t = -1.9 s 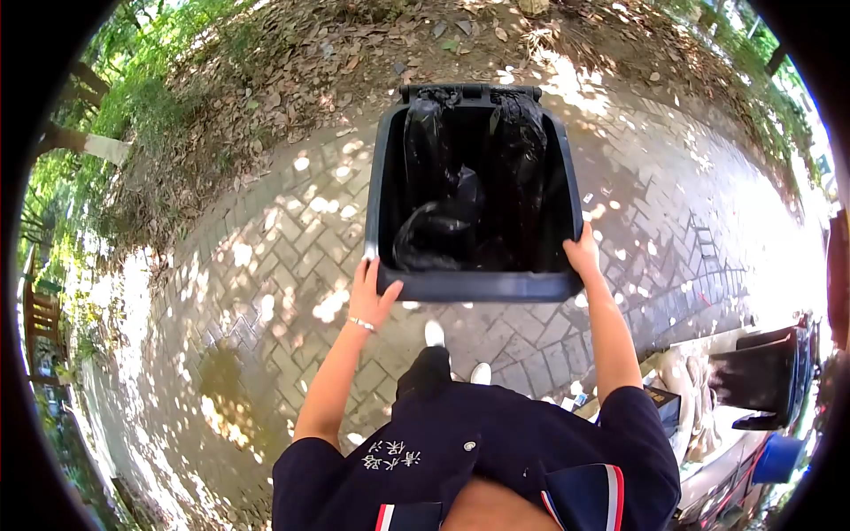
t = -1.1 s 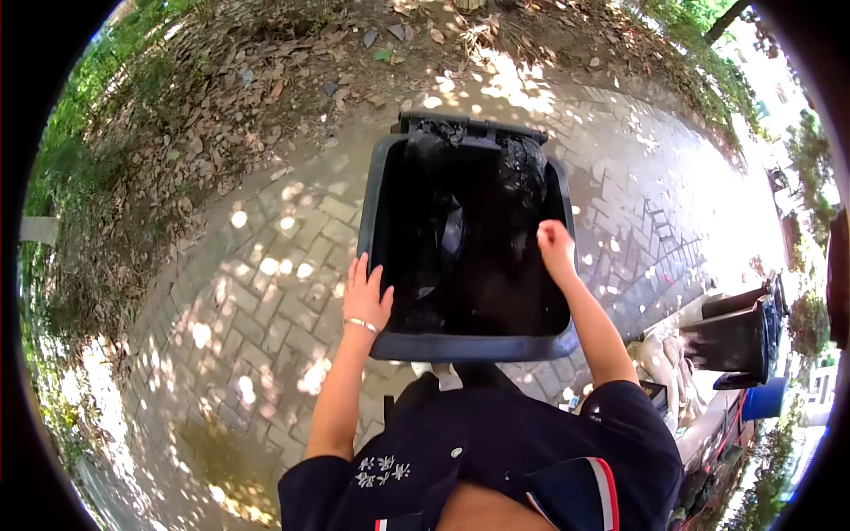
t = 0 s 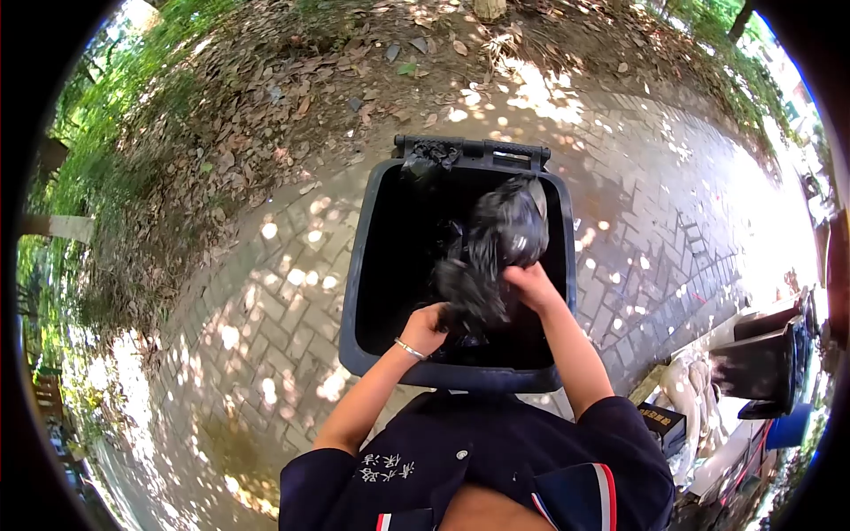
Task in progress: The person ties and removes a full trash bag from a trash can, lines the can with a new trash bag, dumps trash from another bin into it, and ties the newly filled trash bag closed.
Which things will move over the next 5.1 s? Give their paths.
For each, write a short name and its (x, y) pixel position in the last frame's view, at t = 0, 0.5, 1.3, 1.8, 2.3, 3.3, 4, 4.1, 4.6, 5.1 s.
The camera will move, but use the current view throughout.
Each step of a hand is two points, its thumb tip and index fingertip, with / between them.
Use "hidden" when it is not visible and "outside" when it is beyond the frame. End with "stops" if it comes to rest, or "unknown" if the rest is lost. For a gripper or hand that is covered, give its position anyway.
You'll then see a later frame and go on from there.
new black trash bag: (491, 252) (521, 276) (513, 279) (463, 309) (455, 329) (464, 251) (462, 240) (465, 241) (483, 260) (483, 258)
left hand: (446, 324)/(450, 308) (418, 406)/(431, 375) (430, 250)/(440, 248) (269, 273)/(271, 264) (381, 280)/(378, 247) (381, 155)/(378, 157) (375, 172)/(370, 177) (378, 178)/(374, 181) (333, 258)/(341, 252) (366, 289)/(377, 273)
right hand: (512, 262)/(514, 233) (596, 238)/(589, 213) (619, 277)/(608, 272) (671, 319)/(672, 319) (583, 328)/(593, 291) (565, 163)/(565, 163) (563, 196)/(565, 199) (575, 215)/(576, 218) (594, 360)/(593, 359) (510, 365)/(513, 360)

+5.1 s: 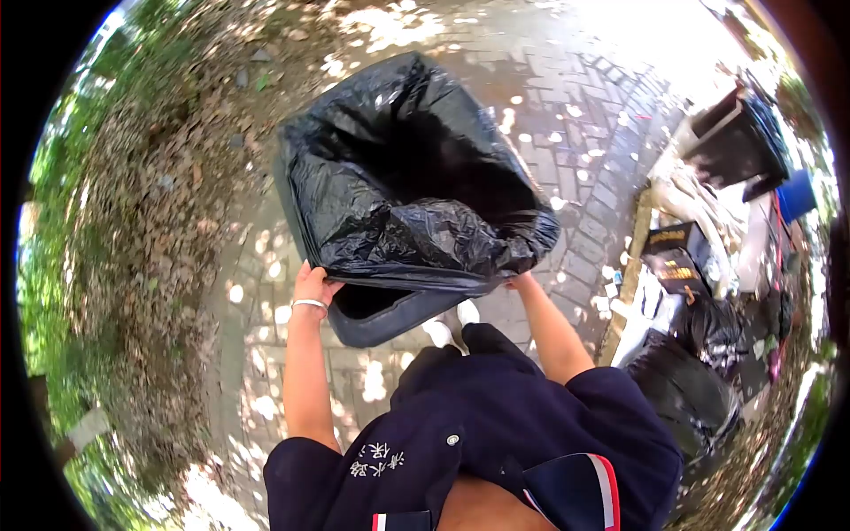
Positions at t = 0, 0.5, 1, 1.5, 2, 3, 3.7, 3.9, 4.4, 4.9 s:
black wheeled trash bin: (409, 202) (409, 202) (409, 202) (409, 202) (409, 202) (410, 190) (400, 202) (442, 215) (554, 204) (549, 100)
new black trash bag: (414, 179) (393, 197) (371, 204) (360, 212) (362, 222) (407, 188) (397, 204) (438, 217) (555, 198) (552, 86)
left hand: (326, 270)/(327, 250) (310, 282)/(336, 274) (329, 298)/(347, 298) (329, 307)/(348, 317) (330, 313)/(345, 325) (359, 291)/(369, 291) (327, 298)/(334, 295) (353, 309)/(346, 289) (449, 184)/(438, 155) (463, 66)/(445, 73)
right hand: (503, 260)/(504, 255) (441, 338)/(435, 343) (405, 330)/(392, 317) (418, 332)/(399, 334) (421, 340)/(404, 336) (439, 289)/(432, 279) (520, 209)/(538, 204) (552, 279)/(569, 278) (579, 328)/(593, 327) (616, 150)/(627, 154)

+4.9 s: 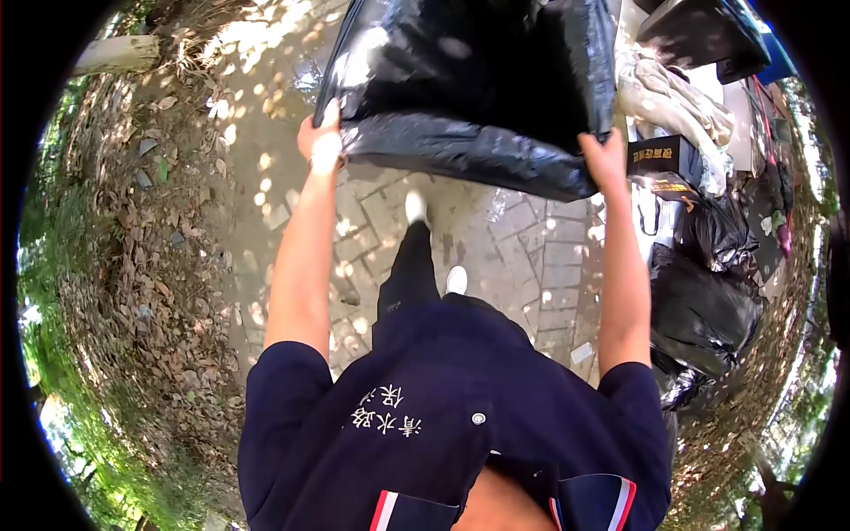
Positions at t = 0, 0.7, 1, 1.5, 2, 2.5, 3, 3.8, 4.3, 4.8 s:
black wheeled trash bin: (471, 80) outside outside outside hidden hidden hidden hidden hidden hidden
new black trash bag: (471, 73) outside outside outside hidden hidden hidden hidden hidden hidden
left hand: (339, 101)/(323, 114) outside outside outside unknown
right hand: (585, 137)/(599, 131) outside outside outside outside unknown

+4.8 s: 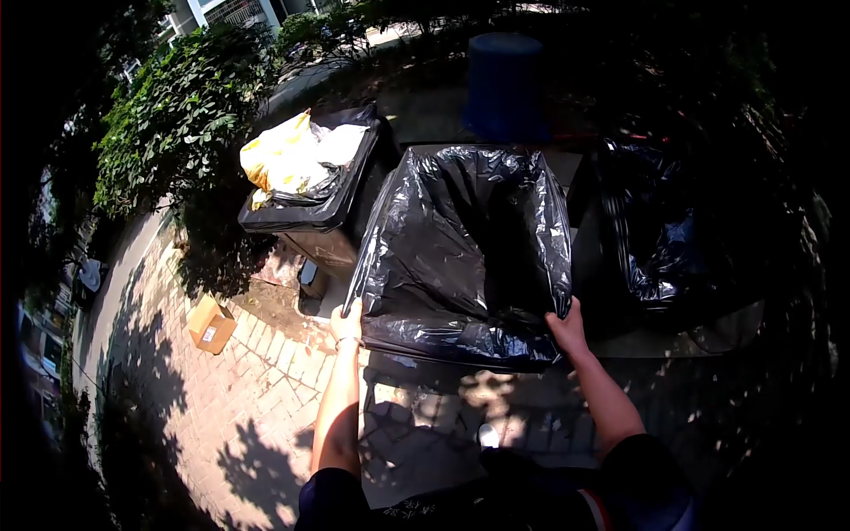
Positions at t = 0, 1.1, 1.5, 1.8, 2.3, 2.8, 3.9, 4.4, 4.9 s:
black wheeled trash bin: (465, 259) (494, 224) stops
new black trash bag: (465, 255) (491, 209) stops
black wheeled bin full of trash: (316, 192) (316, 192) (340, 201) (338, 210) (331, 196) (316, 237) (292, 355) (337, 400) (382, 427)
full black trash bag: (312, 179) (312, 179) (305, 190) (301, 198) (305, 188) (294, 235) (288, 361) (334, 408) (384, 427)
yellow plastic bag of rubbish: (283, 155) (283, 155) (273, 157) (271, 172) (272, 158) (241, 230) (231, 397) (267, 440) (321, 444)
left hand: (359, 299)/(348, 307) (304, 257)/(315, 265) (252, 219)/(262, 222) (254, 219)/(260, 220) (252, 221)/(263, 223) (245, 310)/(260, 306) (302, 460)/(311, 441) (329, 523)/(341, 507) outside
right hand: (549, 314)/(566, 294) (401, 246)/(406, 237) (339, 211)/(338, 216) (340, 210)/(339, 214) (345, 213)/(345, 214) (362, 269)/(361, 268) (356, 325)/(357, 330) (453, 441)/(443, 436) (506, 465)/(513, 450)

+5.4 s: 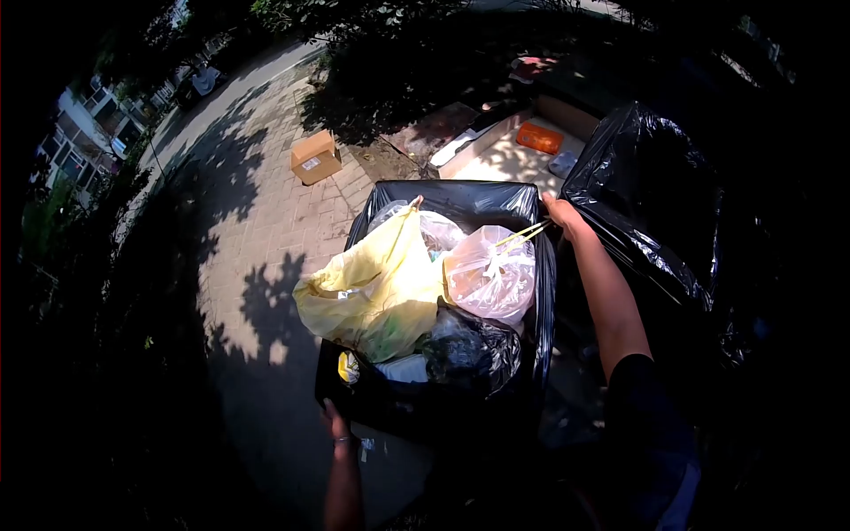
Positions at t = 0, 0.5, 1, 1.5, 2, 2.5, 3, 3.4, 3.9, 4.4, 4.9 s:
full black trash bag: (441, 308) (445, 304) (444, 313) (437, 310) (437, 310) (437, 310) (443, 305) (436, 331) (446, 323) (431, 344) (400, 354)
yellow plastic bag of rubbish: (372, 292) (372, 296) (372, 296) (399, 288) (393, 283) (377, 294) stops
left hand: (327, 398)/(331, 396) (324, 392)/(303, 393) (327, 385)/(303, 380) (406, 337)/(392, 288) (392, 335)/(399, 313) (340, 238)/(349, 238) (381, 185)/(387, 190) (344, 275)/(345, 269) (326, 367)/(341, 370) (364, 402)/(376, 400) (273, 342)/(267, 316)
right hand: (541, 194)/(542, 209) (535, 173)/(536, 185) (453, 314)/(447, 304) (412, 335)/(411, 286) (372, 315)/(379, 284) (395, 345)/(388, 306) (522, 406)/(555, 394) (567, 405)/(566, 399) (549, 412)/(541, 402) (503, 447)/(499, 461) (600, 374)/(603, 372)

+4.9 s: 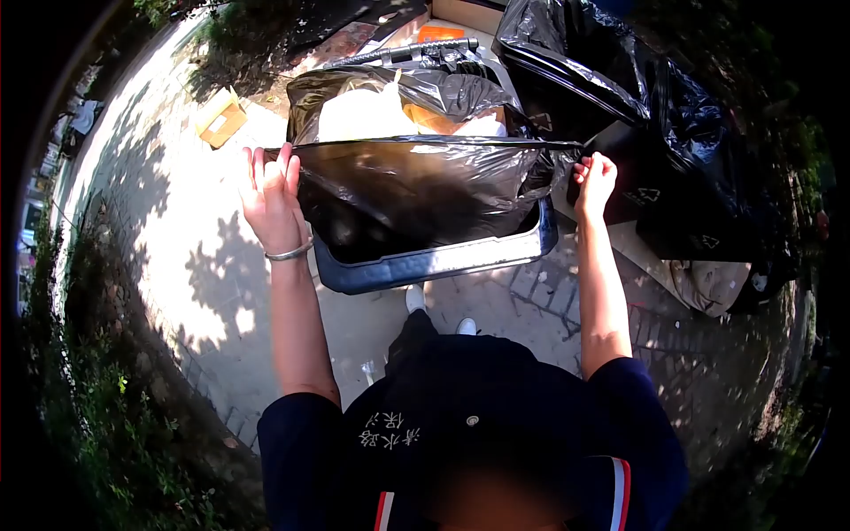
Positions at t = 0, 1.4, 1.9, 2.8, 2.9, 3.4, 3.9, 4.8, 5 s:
black wheeled bin full of trash: (428, 179) (428, 179) (428, 179) (585, 317) (583, 315) (591, 325) (642, 357) (704, 381) (716, 383)
full black trash bag: (418, 159) (453, 208) (524, 247) (626, 308) (629, 302) (644, 307) (695, 359) (741, 375) (747, 385)
yellow plastic bag of rubbish: (365, 117) (509, 164) (584, 222) (566, 193) (569, 192) hidden hidden (733, 375) (740, 387)
left hand: (283, 176)/(267, 158) (368, 221)/(375, 209) (415, 208)/(427, 198) (606, 341)/(597, 340) (599, 336)/(596, 336) (603, 346)/(595, 347) (656, 378)/(652, 380) (710, 408)/(708, 409) (721, 405)/(719, 406)
right hand: (588, 155)/(589, 157) (372, 292)/(383, 284) (442, 390)/(448, 381) (546, 495)/(545, 492) (563, 494)/(561, 491) (574, 512)/(572, 510) (628, 500)/(627, 498) (699, 445)/(698, 446) (706, 446)/(705, 447)

